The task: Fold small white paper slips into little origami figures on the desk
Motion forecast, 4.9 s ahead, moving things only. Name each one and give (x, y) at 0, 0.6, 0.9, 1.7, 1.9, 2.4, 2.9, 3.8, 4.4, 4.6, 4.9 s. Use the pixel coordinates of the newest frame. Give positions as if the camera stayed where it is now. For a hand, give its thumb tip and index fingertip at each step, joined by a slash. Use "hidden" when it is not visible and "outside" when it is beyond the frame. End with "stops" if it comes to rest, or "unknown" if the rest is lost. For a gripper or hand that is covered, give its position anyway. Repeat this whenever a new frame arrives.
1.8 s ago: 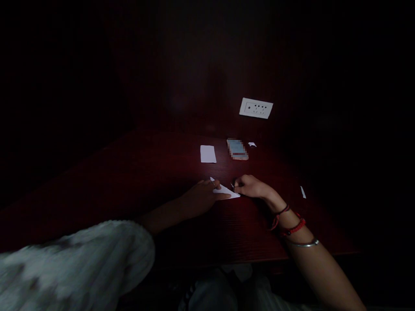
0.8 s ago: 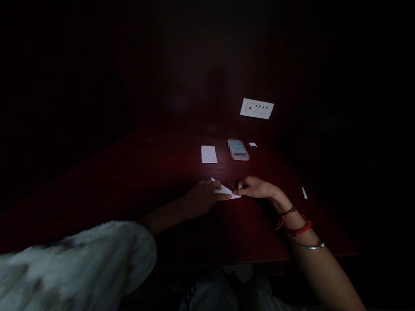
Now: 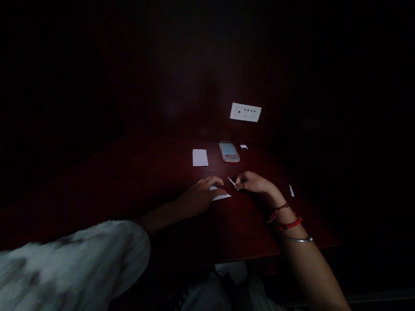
folded white paper triangle: (219, 194) (214, 193) (224, 197) (211, 195) (212, 197) (213, 199) (213, 195) (209, 196) (207, 198) (207, 193) (206, 186)
thin white paper strip: (232, 182) (293, 191) stops
left hand: (216, 196)/(229, 194) (265, 194)/(271, 195) (222, 193)/(228, 192) (207, 189)/(214, 183) (206, 187)/(212, 180) (206, 192)/(204, 187) (206, 192)/(202, 189) (206, 189)/(206, 186) (207, 185)/(210, 186) (205, 183)/(207, 185) (201, 177)/(203, 181)
right hand: (237, 188)/(237, 189) (297, 190)/(297, 192) (254, 186)/(255, 186) (220, 194)/(220, 191) (219, 197)/(219, 191) (222, 194)/(220, 186) (223, 193)/(224, 190) (223, 189)/(215, 186) (214, 187)/(211, 188) (220, 185)/(218, 187) (232, 177)/(231, 178)

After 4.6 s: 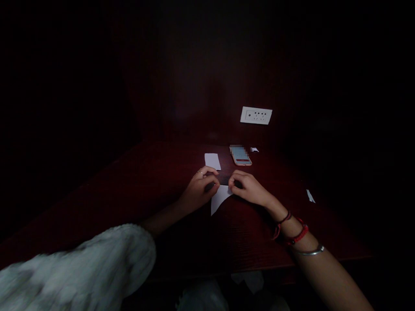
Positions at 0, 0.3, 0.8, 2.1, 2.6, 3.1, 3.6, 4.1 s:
folded white paper triangle: (219, 197) (218, 189) (219, 199) (229, 188) (236, 183) (226, 194) stops
left hand: (217, 185)/(219, 188) (213, 180)/(215, 183) (218, 187)/(221, 188) (216, 187)/(217, 190) (210, 179)/(210, 182) (222, 203)/(225, 197) (221, 199)/(226, 196) (221, 199)/(226, 196)
right hand: (233, 188)/(231, 190) (245, 180)/(244, 181) (227, 189)/(225, 191) (236, 177)/(234, 180) (243, 175)/(242, 176) (236, 187)/(236, 185) (238, 178)/(238, 172) (242, 173)/(240, 170)

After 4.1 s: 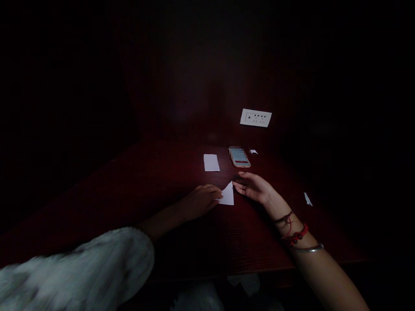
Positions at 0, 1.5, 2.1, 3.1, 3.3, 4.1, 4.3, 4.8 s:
right hand: (241, 176)/(239, 173) (232, 189)/(228, 190) (233, 195)/(227, 198) (235, 198)/(227, 200) (235, 198)/(228, 200) (230, 195)/(227, 192) stops

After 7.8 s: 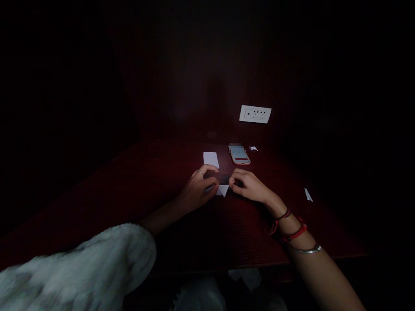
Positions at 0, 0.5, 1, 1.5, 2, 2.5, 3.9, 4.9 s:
folded white paper triangle: (222, 190) (221, 189) (223, 190) (227, 190) (230, 190) (229, 194) stops
left hand: (216, 185)/(218, 188) (215, 185)/(216, 186) (213, 185)/(215, 185) (221, 203)/(228, 197) (220, 204)/(228, 199) (218, 203)/(227, 200) (212, 205)/(227, 203) (212, 205)/(227, 202)
right hand: (235, 185)/(234, 187) (228, 188)/(225, 189) (232, 190)/(229, 187) (233, 192)/(232, 190) (232, 186)/(230, 182) (232, 189)/(224, 188) (233, 196)/(224, 198) (231, 194)/(226, 194)

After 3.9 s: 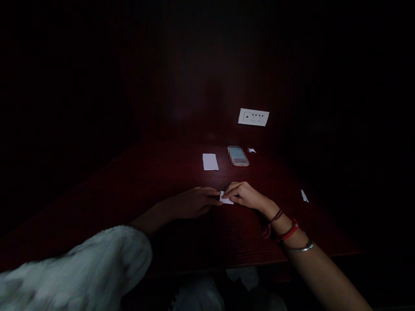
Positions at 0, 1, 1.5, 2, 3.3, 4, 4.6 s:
folded white paper triangle: (226, 199) (226, 198) (226, 199) (225, 199) (226, 196) (220, 190) (220, 198)
left hand: (210, 206)/(224, 205) (209, 207)/(224, 204) (210, 207)/(224, 205) (210, 204)/(226, 201) (210, 203)/(225, 200) (216, 186)/(217, 188) (220, 191)/(223, 192)
right hand: (230, 198)/(221, 200) (229, 196)/(224, 196) (229, 197)/(221, 193) (229, 197)/(222, 195) (232, 188)/(230, 188) (226, 188)/(228, 188) (226, 192)/(224, 194)

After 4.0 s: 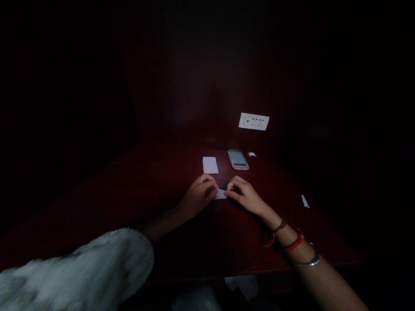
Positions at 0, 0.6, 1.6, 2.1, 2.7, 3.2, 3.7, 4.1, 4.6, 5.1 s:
left hand: (217, 190)/(218, 192) (221, 195)/(224, 196) (213, 188)/(215, 191) (217, 193)/(219, 195) (215, 193)/(216, 197) (213, 197)/(215, 195) (217, 200)/(219, 200) (217, 201)/(219, 199) (210, 195)/(207, 196) (210, 193)/(211, 194)
right hand: (227, 192)/(228, 192) (226, 196)/(224, 198) (233, 192)/(232, 195) (232, 190)/(231, 190) (224, 206)/(221, 192) (225, 207)/(221, 199) (228, 208)/(223, 202) (230, 200)/(224, 199) (233, 198)/(225, 195) (233, 198)/(225, 194)

